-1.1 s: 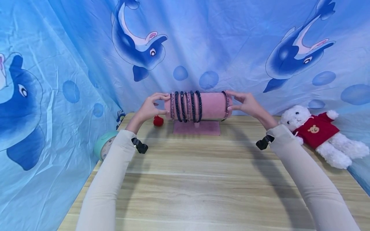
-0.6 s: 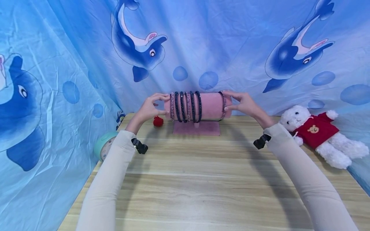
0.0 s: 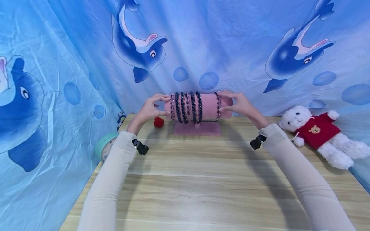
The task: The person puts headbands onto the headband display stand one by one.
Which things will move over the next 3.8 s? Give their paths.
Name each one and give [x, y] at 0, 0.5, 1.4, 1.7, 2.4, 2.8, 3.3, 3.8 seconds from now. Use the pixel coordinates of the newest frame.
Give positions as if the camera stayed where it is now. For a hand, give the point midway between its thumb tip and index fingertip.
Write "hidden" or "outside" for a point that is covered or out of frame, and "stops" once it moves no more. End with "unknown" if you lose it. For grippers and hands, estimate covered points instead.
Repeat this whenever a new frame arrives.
thin dark beaded headband: [219, 107] [214, 106] [210, 107] [208, 107] [205, 107] stops
right hand: [217, 101] [212, 102] [208, 103] [206, 103] [202, 103] stops

